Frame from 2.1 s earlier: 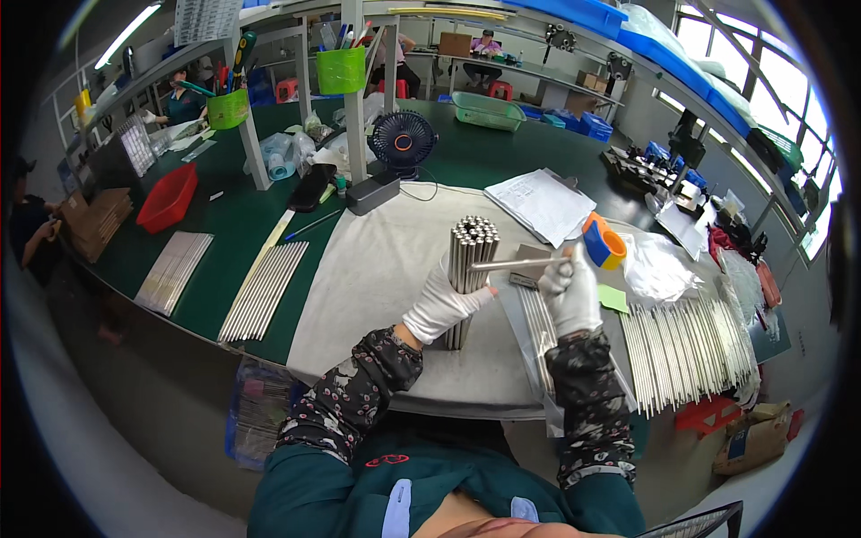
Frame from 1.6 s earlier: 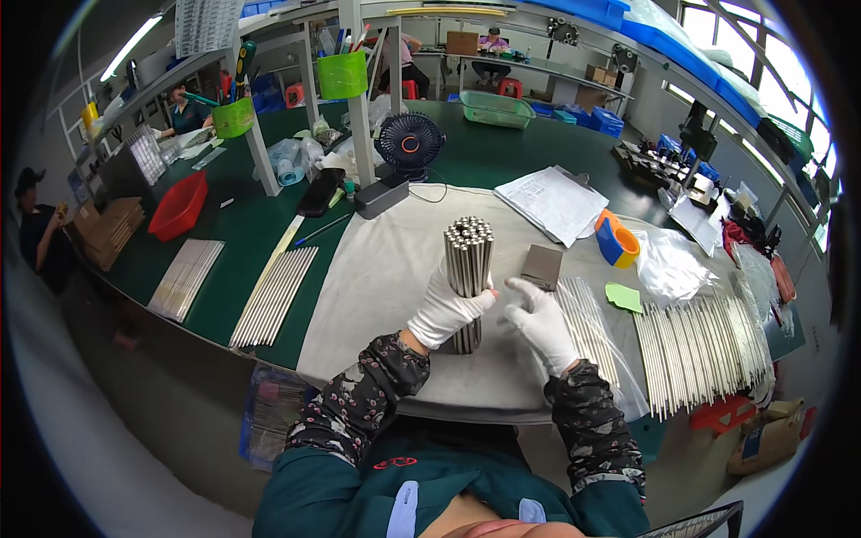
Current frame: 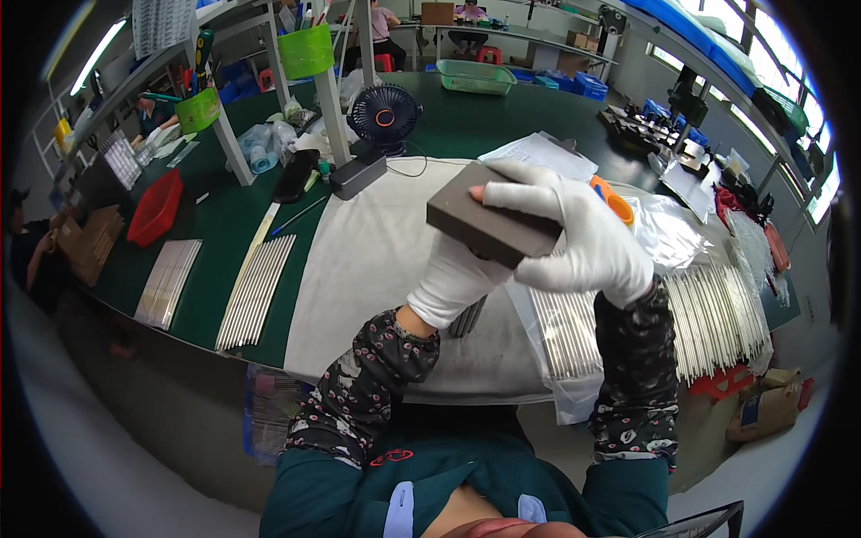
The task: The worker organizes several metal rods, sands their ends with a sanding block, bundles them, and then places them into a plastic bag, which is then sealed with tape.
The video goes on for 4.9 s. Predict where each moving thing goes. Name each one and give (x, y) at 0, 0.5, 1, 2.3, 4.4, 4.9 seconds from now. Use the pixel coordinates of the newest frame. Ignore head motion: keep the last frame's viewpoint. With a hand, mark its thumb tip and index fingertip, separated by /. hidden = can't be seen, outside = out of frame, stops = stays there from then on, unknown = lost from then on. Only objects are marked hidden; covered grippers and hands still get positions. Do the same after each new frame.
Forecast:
bundle of metal rods: (468, 312) (482, 260) (476, 261) (425, 276) (615, 461) (580, 457)
brown sanding block: (492, 215) (519, 232) (520, 246) stops
clear plastic bag of rods: (565, 330) (565, 330) (565, 330) (565, 330) (604, 336) (627, 350)
left hand: (508, 245)/(503, 196) (507, 273)/(498, 233) (487, 319)/(480, 303) (427, 213)/(422, 203) (582, 406)/(603, 375) (585, 399)/(581, 399)
right hand: (525, 270)/(492, 192) (506, 233)/(506, 188) (456, 246)/(466, 222) (435, 353)/(430, 327) (582, 519)/(581, 500) (565, 524)/(564, 514)

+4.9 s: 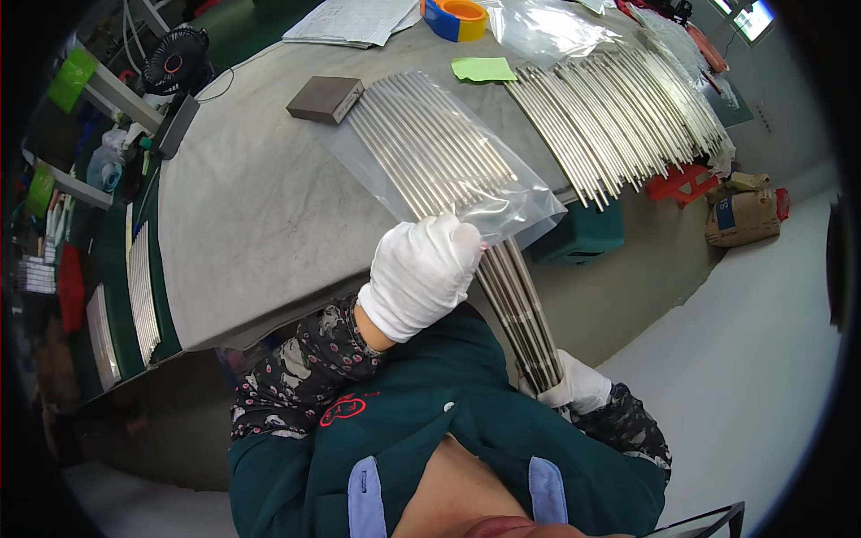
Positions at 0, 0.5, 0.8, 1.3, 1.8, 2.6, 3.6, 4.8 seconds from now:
bundle of metal rods: (518, 312) (501, 225) (426, 151) (413, 144) (373, 187) hidden hidden hidden
clear plastic bag of rods: (437, 161) (430, 156) (415, 150) (412, 153) (378, 212) (385, 211) (397, 204) (392, 210)
left hand: (471, 245)/(460, 248) (477, 287)/(464, 285) (498, 256)/(475, 259) (433, 224)/(419, 233) (377, 341)/(356, 354) (377, 280)/(371, 209) (373, 288)/(365, 209) (357, 279)/(343, 205)
right hand: (532, 402)/(527, 388) (531, 309)/(507, 287) (457, 202)/(454, 172) (441, 193)/(438, 143) (366, 278)/(348, 237) (409, 286)/(394, 225) (422, 265)/(427, 207) (399, 328)/(367, 261)

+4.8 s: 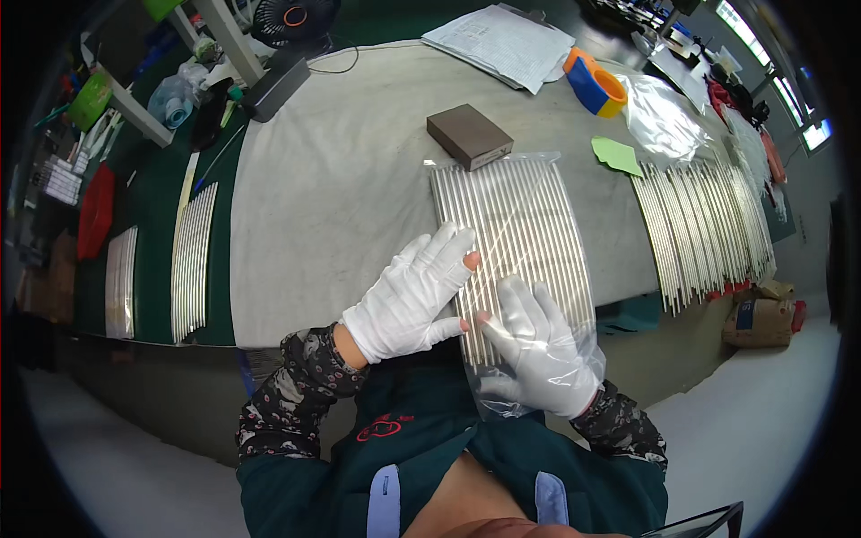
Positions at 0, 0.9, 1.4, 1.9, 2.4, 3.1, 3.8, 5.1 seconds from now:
clear plastic bag of rods: (518, 269) (509, 257) (495, 254) (508, 258) (509, 290) (513, 272) stops
left hand: (469, 327)/(479, 253) (457, 343)/(477, 272) (426, 387)/(419, 369) (461, 329)/(468, 352) (461, 348)/(492, 354) (477, 347)/(486, 364) (461, 348)/(477, 353) (419, 430)/(434, 442)
right hand: (491, 380)/(486, 314) (531, 395)/(535, 387) (544, 329)/(536, 322) (568, 313)/(561, 333) (597, 328)/(568, 339) (560, 316)/(556, 345) (571, 323)/(565, 351) (442, 386)/(424, 372)

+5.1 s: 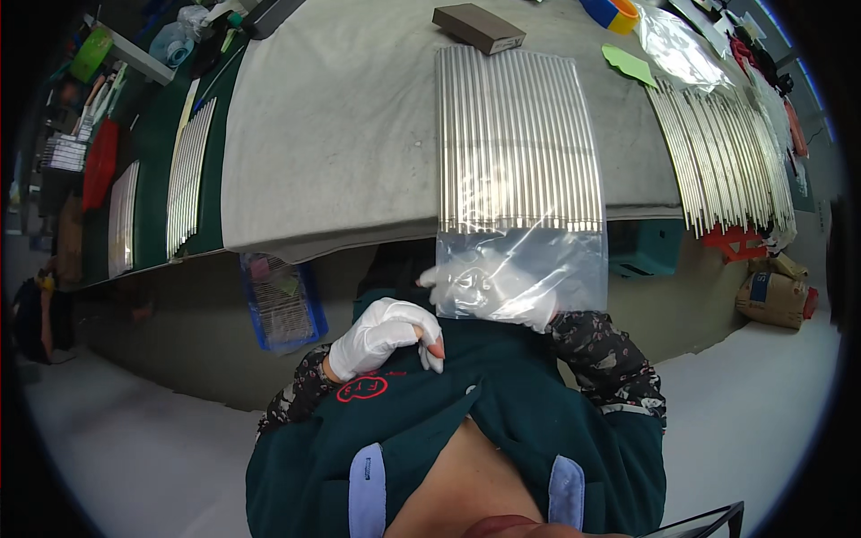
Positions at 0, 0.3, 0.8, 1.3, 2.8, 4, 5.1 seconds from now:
clear plastic bag of rods: (519, 175) (522, 171) (522, 174) (522, 149) (517, 153) (518, 167) (518, 167)
orange and blue tape dispenser: (609, 11) (609, 11) (609, 11) (609, 11) (602, 5) (559, 162) (636, 151)
left hand: (417, 339)/(435, 356) (393, 288)/(421, 306) (441, 233)/(475, 228) (455, 261)/(445, 256) (446, 218)/(421, 203) (419, 139)/(473, 102) (229, 60)/(240, 71)
right hand: (447, 295)/(427, 280) (443, 271)/(421, 265) (610, 243)/(623, 208) (594, 260)/(604, 257) (596, 17)/(615, 22) (571, 210)/(601, 71) (641, 221)/(663, 135)

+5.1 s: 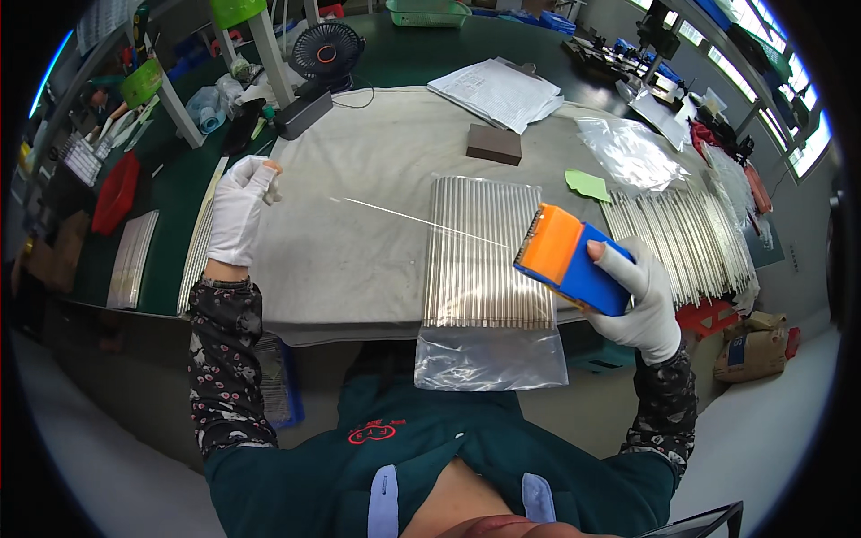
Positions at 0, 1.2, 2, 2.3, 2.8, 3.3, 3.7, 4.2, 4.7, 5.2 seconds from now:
orange and blue tape dispenser: (574, 262) (561, 140) (573, 181) stops
strip of clear tape: (397, 215) (470, 187) (443, 296) (472, 398) (481, 398) (485, 386) (482, 386) (492, 299) (486, 292) (483, 296)
left hand: (271, 159)/(277, 170) (444, 163)/(445, 150) (364, 307)/(391, 279) (356, 390)/(377, 393) (359, 397)/(391, 392) (349, 380)/(388, 380) (353, 377)/(391, 376) (393, 312)/(383, 278) (401, 285)/(390, 282) (400, 281)/(389, 281)
right hand: (581, 315)/(590, 249) (561, 164)/(569, 140) (556, 338)/(533, 359) (588, 405)/(593, 401) (571, 389)/(580, 390) (592, 367)/(601, 379) (554, 405)/(572, 360) (586, 300)/(590, 295) (564, 288)/(567, 284) (570, 284)/(570, 282)

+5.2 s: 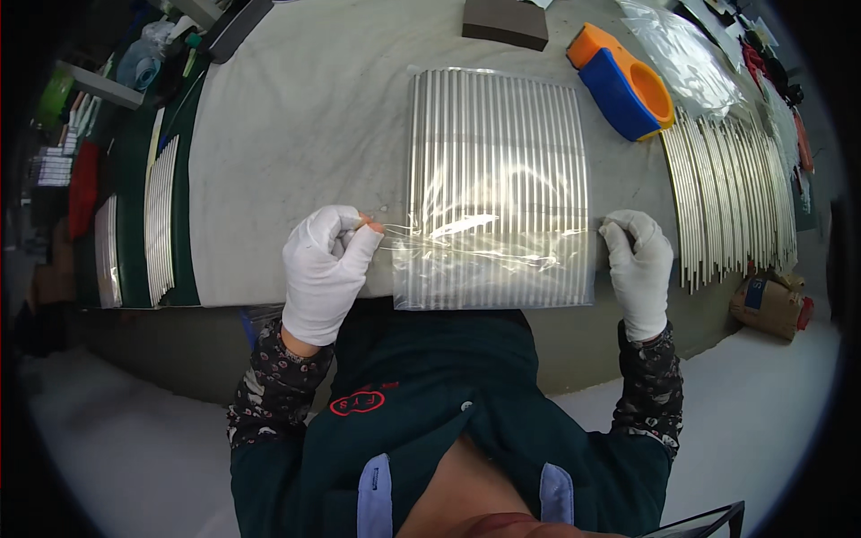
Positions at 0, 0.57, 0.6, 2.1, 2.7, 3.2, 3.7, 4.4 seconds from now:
clear plastic bag of rods: (496, 188) (501, 186) (501, 186) (498, 189) (501, 188) (499, 186) (502, 235) (503, 247)
strip of clear tape: (491, 245) (500, 251) (500, 251) (503, 255) (494, 244) (489, 238) (482, 307) (507, 308)
left hand: (374, 229)/(360, 231) (382, 237)/(365, 241) (384, 236)/(367, 241) (381, 237)/(367, 245) (389, 220)/(373, 230) (397, 221)/(384, 227) (413, 286)/(398, 295) (479, 313)/(502, 304)
right hand: (610, 228)/(611, 226) (631, 234)/(630, 232) (629, 232)/(628, 230) (639, 237)/(638, 233) (600, 219)/(612, 208) (482, 108)/(501, 74) (413, 135)/(438, 109) (401, 139)/(423, 123)

